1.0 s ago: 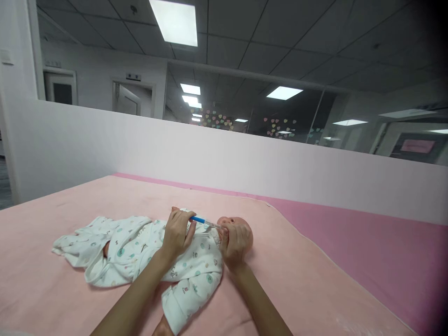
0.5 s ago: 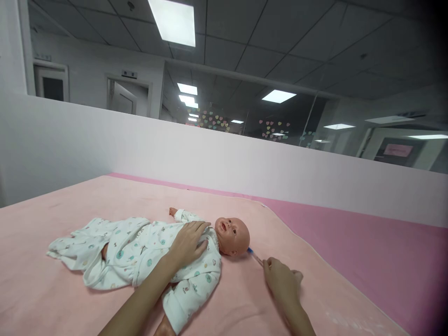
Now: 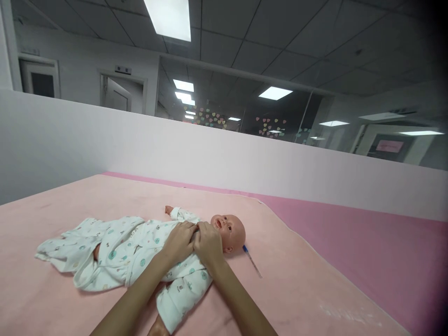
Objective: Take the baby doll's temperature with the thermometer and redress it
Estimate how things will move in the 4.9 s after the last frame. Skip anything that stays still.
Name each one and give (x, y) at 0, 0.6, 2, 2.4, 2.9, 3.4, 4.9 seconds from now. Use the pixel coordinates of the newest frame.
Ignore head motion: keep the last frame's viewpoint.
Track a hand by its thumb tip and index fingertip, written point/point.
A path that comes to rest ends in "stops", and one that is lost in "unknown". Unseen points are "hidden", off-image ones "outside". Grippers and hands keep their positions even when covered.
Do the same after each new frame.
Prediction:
left hand: (197, 238)/(202, 234) (198, 236)/(202, 234) (196, 233)/(201, 233) (196, 234)/(201, 233) (196, 234)/(201, 233) (197, 233)/(200, 233) (191, 222)/(195, 220)

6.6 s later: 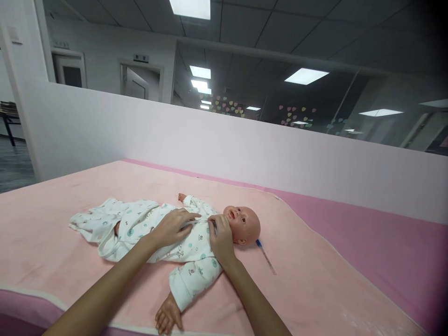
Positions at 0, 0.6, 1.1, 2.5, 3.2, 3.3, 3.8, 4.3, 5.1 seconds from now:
left hand: (190, 225)/(202, 217) (191, 226)/(203, 209) (190, 224)/(200, 210) (192, 225)/(194, 215) (196, 226)/(199, 225) (196, 226)/(199, 224) (197, 224)/(199, 225) (185, 237)/(194, 223) (175, 230)/(179, 227)

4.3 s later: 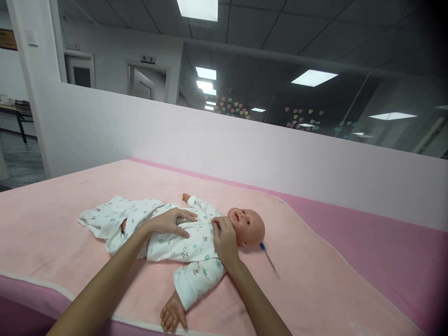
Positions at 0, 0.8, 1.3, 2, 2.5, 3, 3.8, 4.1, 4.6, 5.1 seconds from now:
left hand: (189, 237)/(198, 224) (179, 230)/(182, 227) (178, 231)/(183, 227) (179, 230)/(182, 225) (178, 226)/(181, 226) (178, 225)/(180, 226) (176, 226)/(179, 226) (176, 227)/(178, 227) (180, 223)/(182, 224) (181, 233)/(183, 228)

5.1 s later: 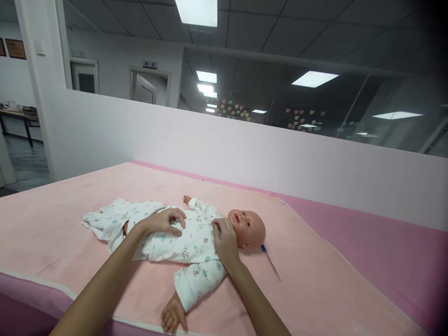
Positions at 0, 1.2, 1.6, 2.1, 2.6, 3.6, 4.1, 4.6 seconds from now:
clear thermometer case with blue cap: (271, 262) (271, 262) (271, 263) (280, 197) (211, 214) (247, 208) (242, 214) (248, 211)
left hand: (182, 234)/(184, 230) (190, 221)/(186, 225) (193, 215)/(183, 227) stops
right hand: (217, 224)/(211, 226) (237, 219)/(232, 216) (273, 271)/(275, 277) (303, 216)/(297, 215) (236, 201)/(233, 207) (267, 201)/(264, 205) (265, 206)/(262, 213) (275, 199)/(275, 205)

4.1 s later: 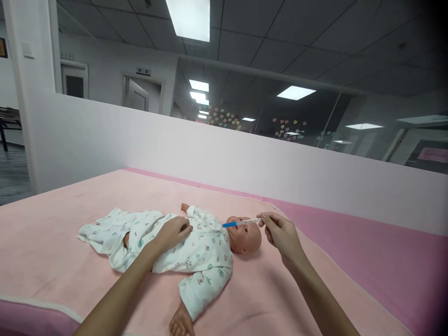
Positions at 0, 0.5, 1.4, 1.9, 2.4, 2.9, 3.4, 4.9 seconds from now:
clear thermometer case with blue cap: (242, 222) (248, 219) (236, 233) (282, 214) (240, 236) (244, 241) (249, 248) (263, 279)
left hand: (191, 226)/(185, 234) (191, 226)/(185, 234) (191, 226)/(184, 234) (191, 226)/(184, 234) (191, 225)/(185, 234) (190, 226)/(184, 234) (191, 226)/(184, 234) (215, 227)/(219, 231)
right hand: (262, 213)/(259, 219) (270, 207)/(270, 212) (252, 219)/(255, 231) (262, 217)/(264, 223) (260, 220)/(260, 232) (261, 218)/(264, 230) (264, 231)/(264, 244) (221, 235)/(217, 227)

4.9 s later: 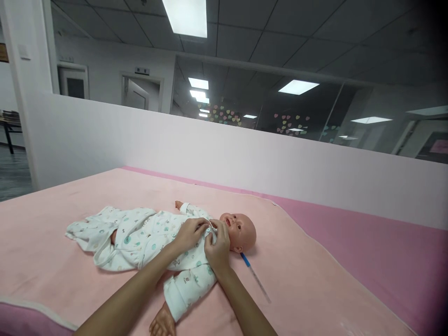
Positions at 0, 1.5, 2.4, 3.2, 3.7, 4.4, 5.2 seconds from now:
thin glass thermometer: (211, 226) (211, 227) (207, 223) (200, 229) (201, 229) (201, 227) (198, 232)
left hand: (208, 224)/(212, 227) (210, 231)/(216, 228) (199, 220)/(200, 230) (192, 228)/(195, 229) (191, 229)/(196, 231) (190, 227)/(193, 223) (176, 233)/(178, 235)

